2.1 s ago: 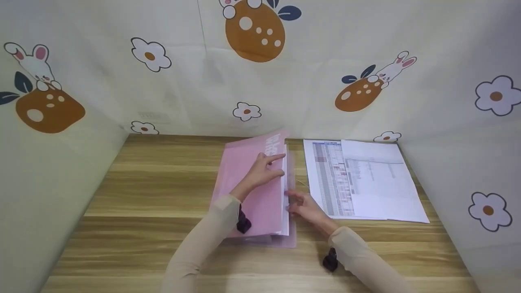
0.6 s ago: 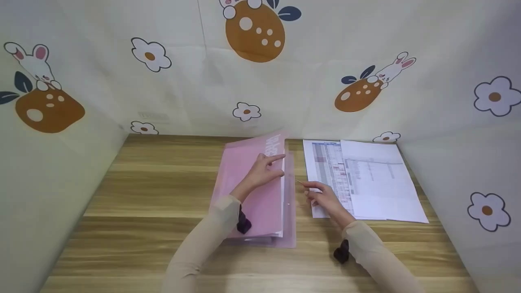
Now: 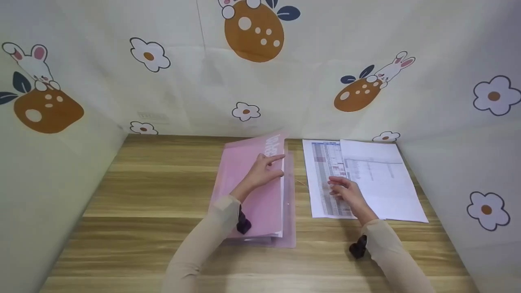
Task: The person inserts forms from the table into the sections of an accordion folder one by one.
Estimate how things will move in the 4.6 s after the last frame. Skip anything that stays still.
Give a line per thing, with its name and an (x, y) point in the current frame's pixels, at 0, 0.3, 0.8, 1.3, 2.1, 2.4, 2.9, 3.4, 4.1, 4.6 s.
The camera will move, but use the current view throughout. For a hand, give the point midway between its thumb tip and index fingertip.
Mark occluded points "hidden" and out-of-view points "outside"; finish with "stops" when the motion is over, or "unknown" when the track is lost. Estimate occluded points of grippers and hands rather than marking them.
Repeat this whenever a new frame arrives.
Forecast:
right hand: (328, 185) (337, 183) (359, 183) (379, 182) (402, 189) (404, 191) (408, 194) (404, 198) (395, 193) (398, 198)

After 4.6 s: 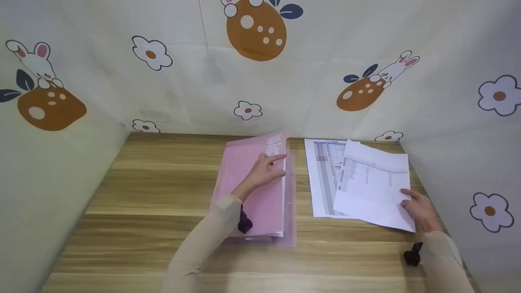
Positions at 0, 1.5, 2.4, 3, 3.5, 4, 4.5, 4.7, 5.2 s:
white form with faint gray print: (374, 182) (359, 174) (346, 178) (338, 182) (329, 185) (319, 189) (308, 194) (305, 194) (298, 189)
right hand: (400, 198) (383, 194) (368, 200) (360, 202) (350, 204) (340, 207) (330, 209) (327, 208) (322, 200)

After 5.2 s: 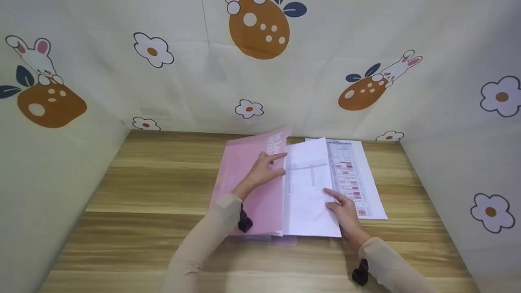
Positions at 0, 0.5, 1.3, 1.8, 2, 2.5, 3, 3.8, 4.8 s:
white form with faint gray print: (299, 189) (290, 187) (275, 189) (268, 190) (267, 190) (265, 188) (261, 188) (259, 187) hidden
right hand: (322, 199) (312, 197) (295, 199) (294, 196) (294, 198) (292, 197) (288, 193) (286, 197) (284, 201)

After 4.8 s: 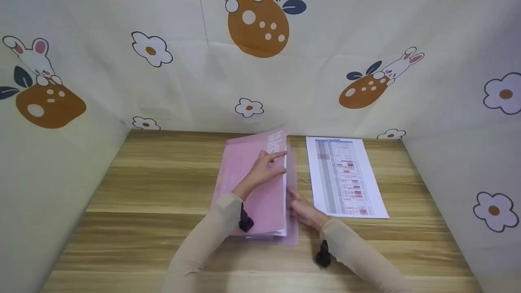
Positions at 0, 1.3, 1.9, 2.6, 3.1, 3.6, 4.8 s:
right hand: (284, 200) (350, 171) (369, 177) (369, 182) (367, 183) (364, 184) (368, 186)

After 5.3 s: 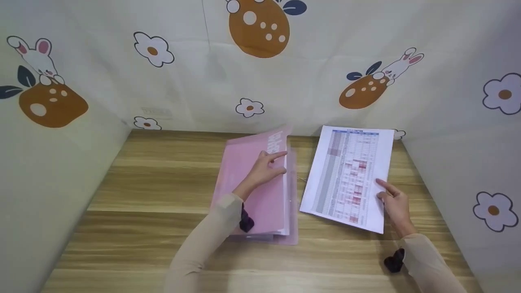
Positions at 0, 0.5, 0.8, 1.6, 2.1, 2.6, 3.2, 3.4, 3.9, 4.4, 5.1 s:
form with red and blue table: (350, 177) (348, 185) (342, 191) (338, 189) (329, 189) (319, 193) (306, 194) (301, 192) (290, 192) (280, 192) (272, 192)
right hand: (375, 188) (373, 199) (368, 202) (361, 205) (351, 205) (340, 207) (328, 206) (324, 203) (312, 200) (302, 198) (298, 193)

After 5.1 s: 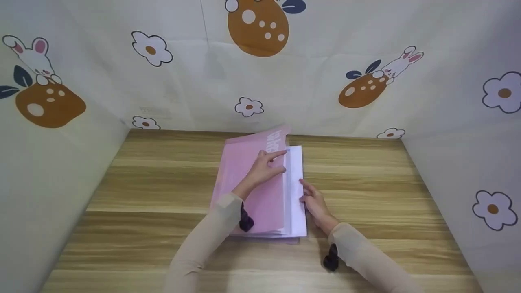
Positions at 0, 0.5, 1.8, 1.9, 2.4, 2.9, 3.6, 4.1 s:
form with red and blue table: (271, 191) (268, 190) (264, 190) (264, 190) (261, 188) (256, 187) (255, 188) hidden
right hand: (297, 192) (297, 191) (294, 204) (293, 204) (290, 203) (286, 201) (282, 201) (291, 196)

